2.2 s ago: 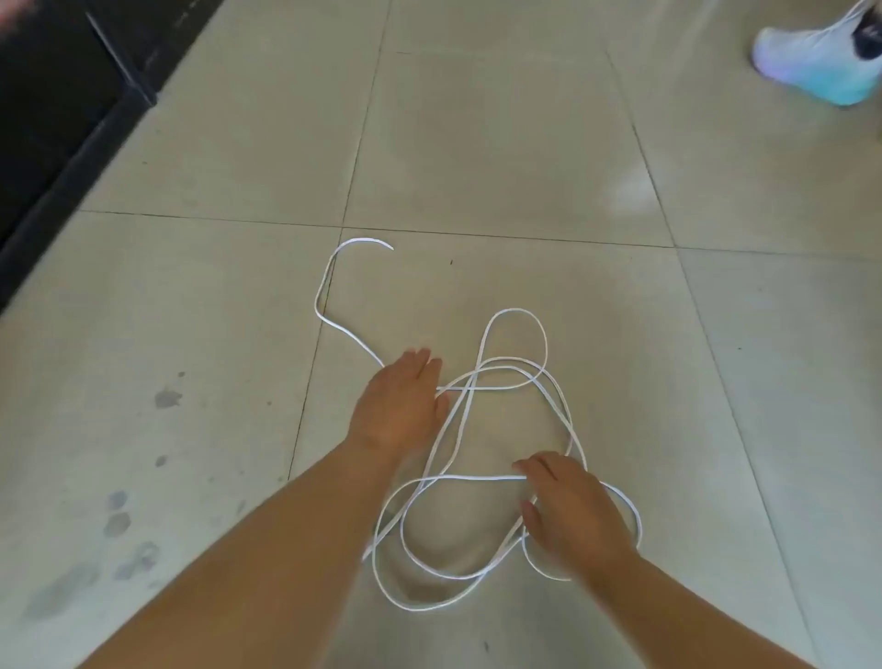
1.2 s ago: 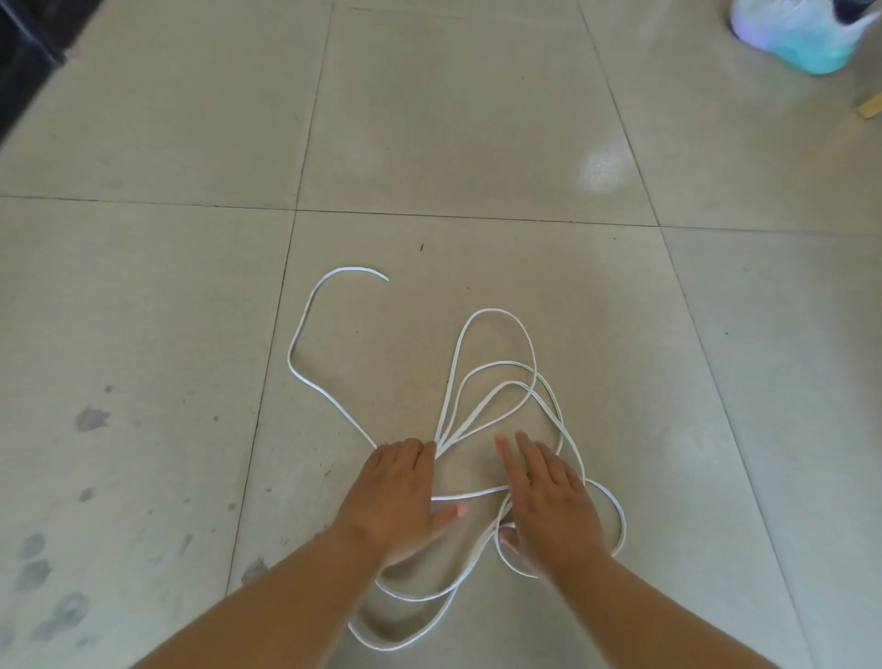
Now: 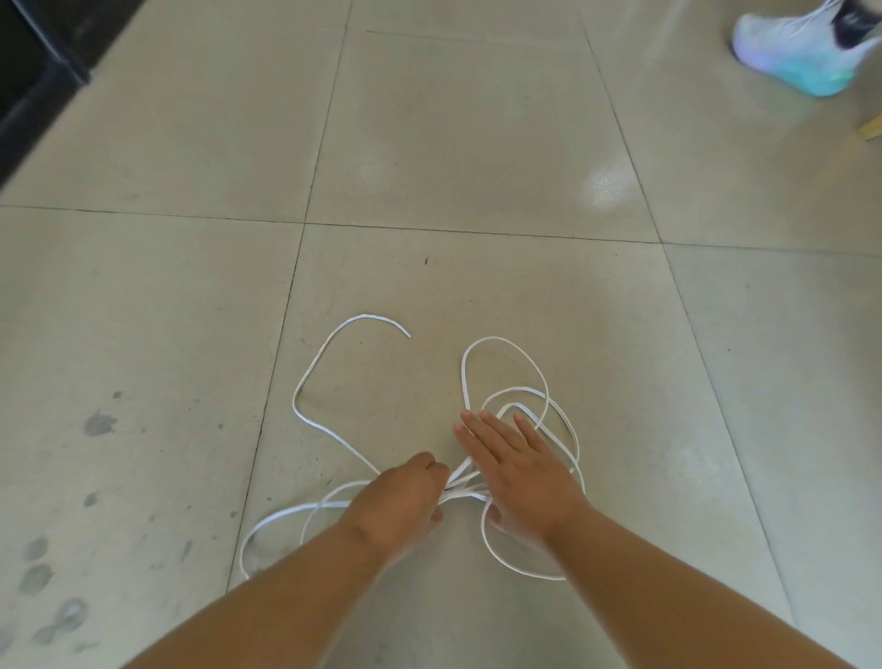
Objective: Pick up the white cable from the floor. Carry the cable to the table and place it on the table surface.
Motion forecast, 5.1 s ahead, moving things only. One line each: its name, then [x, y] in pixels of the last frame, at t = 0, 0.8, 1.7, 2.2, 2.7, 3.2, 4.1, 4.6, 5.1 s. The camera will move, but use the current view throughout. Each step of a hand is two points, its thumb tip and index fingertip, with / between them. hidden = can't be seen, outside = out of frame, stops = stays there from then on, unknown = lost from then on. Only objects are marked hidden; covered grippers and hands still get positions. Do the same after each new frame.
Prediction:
white cable: [459, 483] [520, 316] hidden hidden hidden hidden outside outside outside
left hand: [439, 490]/[442, 470] [483, 314]/[474, 299] unknown
right hand: [494, 531]/[465, 437] [550, 320]/[540, 315] unknown

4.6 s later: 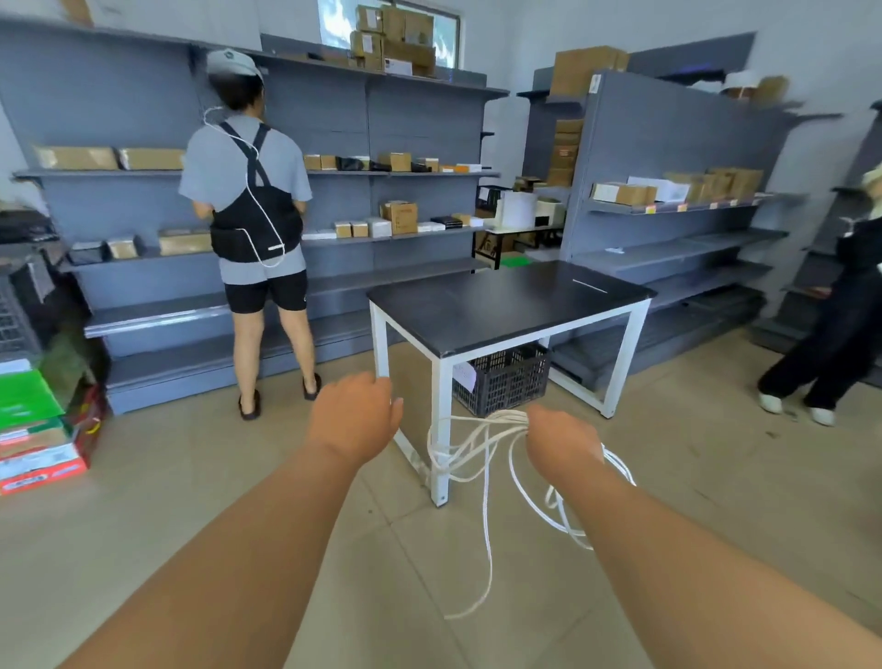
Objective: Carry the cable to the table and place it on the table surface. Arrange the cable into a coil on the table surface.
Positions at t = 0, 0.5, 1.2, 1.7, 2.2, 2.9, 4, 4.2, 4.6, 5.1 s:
white cable: [510, 421] [535, 322] [523, 216] [449, 215] [449, 295] [471, 296] [470, 287] stops
left hand: [397, 391]/[379, 393] [450, 289]/[437, 294] [453, 215]/[446, 216] [408, 211]/[400, 213] [415, 241]/[408, 245] [440, 256]/[431, 260] [437, 253]/[429, 257] [435, 255]/[428, 260] [425, 262]/[418, 266] [420, 265]/[413, 270]
right hand: [550, 430]/[535, 416] [559, 318]/[552, 312] [532, 211]/[532, 211] [459, 207]/[460, 210] [465, 275]/[464, 275] [506, 276]/[496, 274] [475, 279]/[469, 278] [466, 287]/[459, 287] [449, 301]/[446, 302] [446, 302]/[445, 306]

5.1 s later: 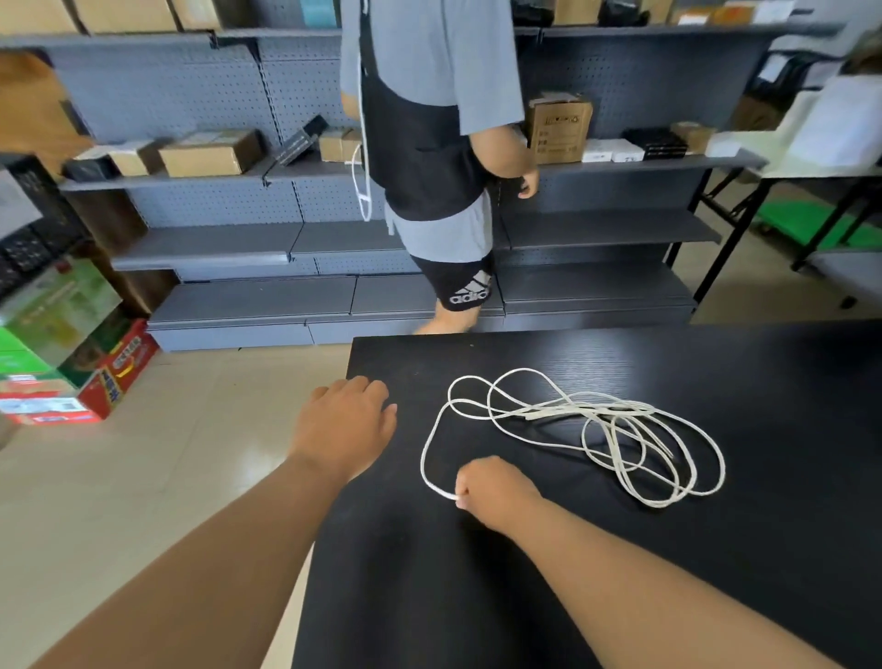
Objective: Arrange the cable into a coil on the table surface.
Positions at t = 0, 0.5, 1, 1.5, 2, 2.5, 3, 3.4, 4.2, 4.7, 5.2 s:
white cable: [579, 411] [601, 426] [641, 381] [536, 291] [507, 294] [523, 309] [513, 311] [514, 296] [529, 267] [546, 280] [546, 294]
left hand: [390, 396]/[380, 390] [496, 368]/[508, 311] [647, 247]/[662, 253] [611, 52]/[617, 76] [656, 83]/[646, 93] [651, 120]/[646, 128] [565, 264]/[580, 255] [546, 194]/[553, 199] [587, 90]/[606, 92] [668, 98]/[674, 102] [680, 116]/[674, 122]
right hand: [465, 494]/[464, 493] [557, 259]/[560, 259] [787, 57]/[814, 32] [801, 125]/[785, 101] [708, 116]/[690, 121] [672, 134]/[657, 141] [762, 60]/[748, 81] outside [743, 123]/[728, 119] [733, 73]/[704, 49] [706, 125]/[676, 114]

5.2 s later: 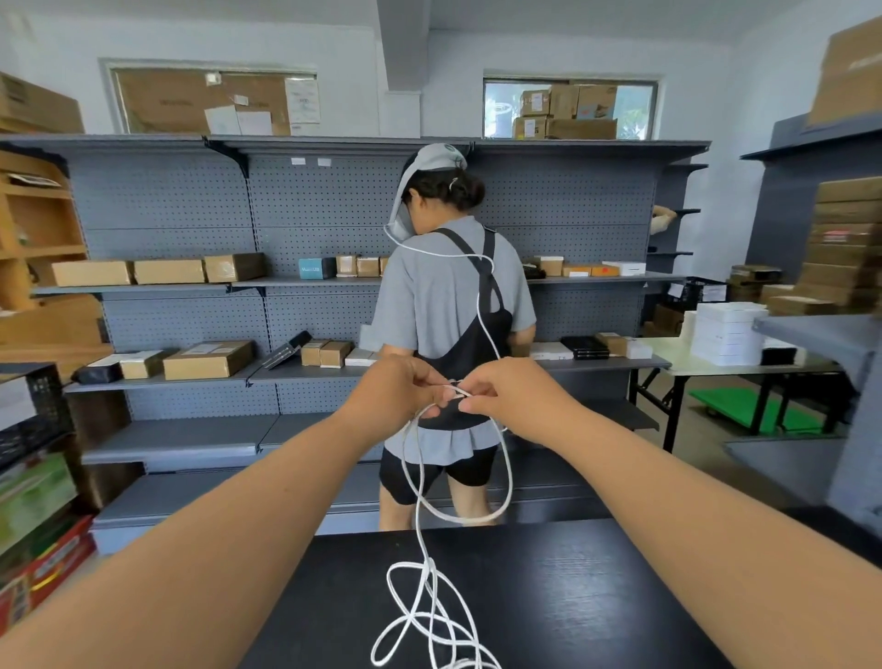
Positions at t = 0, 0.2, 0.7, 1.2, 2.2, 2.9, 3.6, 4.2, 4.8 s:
white cable: [422, 499] [422, 498] [450, 457] [453, 444] [422, 487] [442, 464] [419, 411] [430, 460] [443, 459]
left hand: [453, 392]/[451, 395] [459, 393]/[459, 397] [449, 443]/[450, 445] [446, 387]/[447, 392] [449, 378]/[447, 382] [443, 454]/[443, 443] [401, 342]/[403, 341] [435, 354]/[441, 354] [445, 404]/[443, 401]
right hand: [459, 401]/[451, 391] [461, 394]/[461, 392] [501, 348]/[496, 350] [525, 336]/[519, 332] [473, 369]/[476, 375] [511, 334]/[505, 341] [519, 382]/[511, 386] [458, 371]/[461, 364] [471, 357]/[473, 363]

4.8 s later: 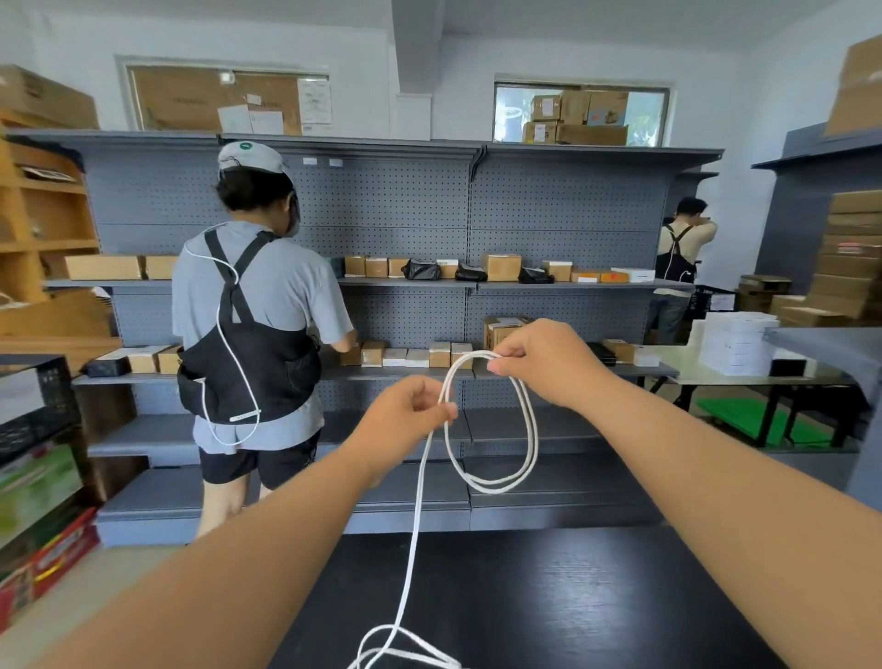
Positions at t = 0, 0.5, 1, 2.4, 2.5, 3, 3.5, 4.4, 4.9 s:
white cable: [455, 462] [471, 462] [459, 446] [435, 464] [437, 463] [438, 455] [458, 452] [449, 476] [471, 470]
left hand: [458, 407]/[456, 404] [481, 456]/[479, 462] [446, 420]/[459, 426] [449, 385]/[462, 396] [451, 386]/[464, 398] [456, 392]/[463, 404] [458, 429]/[457, 418] [463, 399]/[461, 402] [465, 440]/[466, 435]
right hand: [486, 360]/[487, 367] [505, 334]/[504, 337] [534, 341]/[530, 347] [473, 383]/[462, 369] [473, 385]/[460, 374] [471, 397]/[465, 393] [490, 389]/[482, 391] [482, 376]/[489, 391] [529, 342]/[518, 340]

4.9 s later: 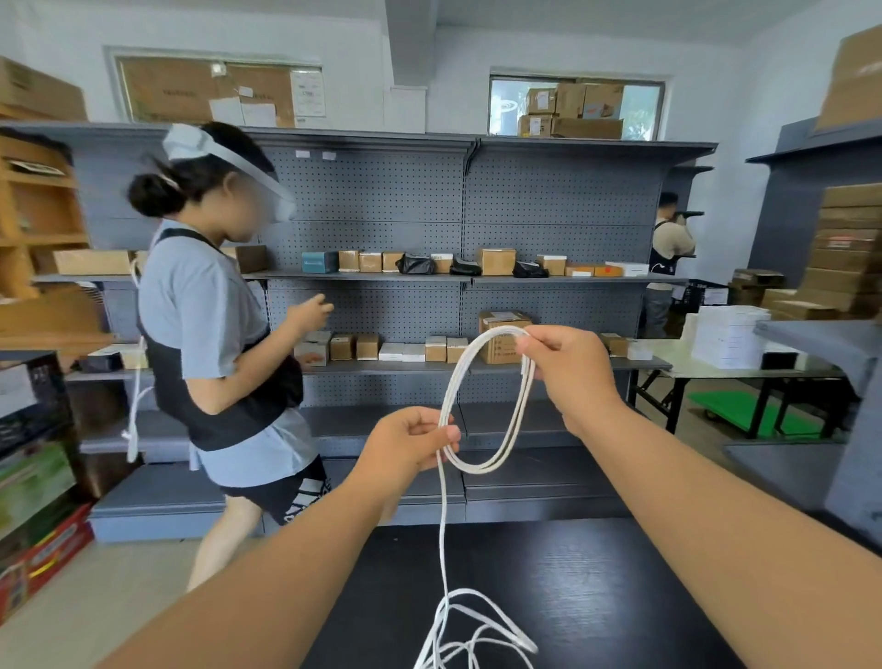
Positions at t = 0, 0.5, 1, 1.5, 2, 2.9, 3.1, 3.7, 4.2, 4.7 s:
white cable: [462, 462] [415, 444] [414, 452] [440, 435] [422, 442] [428, 463] [439, 452] [451, 427] [438, 422] [419, 426]
left hand: [456, 432]/[457, 427] [424, 371]/[421, 371] [434, 376]/[436, 374] [436, 401]/[439, 396] [423, 371]/[424, 373] [440, 371]/[438, 370] [435, 392]/[435, 395] [439, 408]/[459, 409] [420, 366]/[429, 394] [423, 338]/[419, 365]
right hand: [519, 335]/[509, 333] [497, 393]/[499, 379] [462, 373]/[460, 386] [496, 343]/[483, 343] [494, 377]/[488, 387] [462, 362]/[455, 377] [478, 346]/[465, 362] [518, 313]/[492, 320] [521, 360]/[501, 364] [481, 351]/[477, 346]

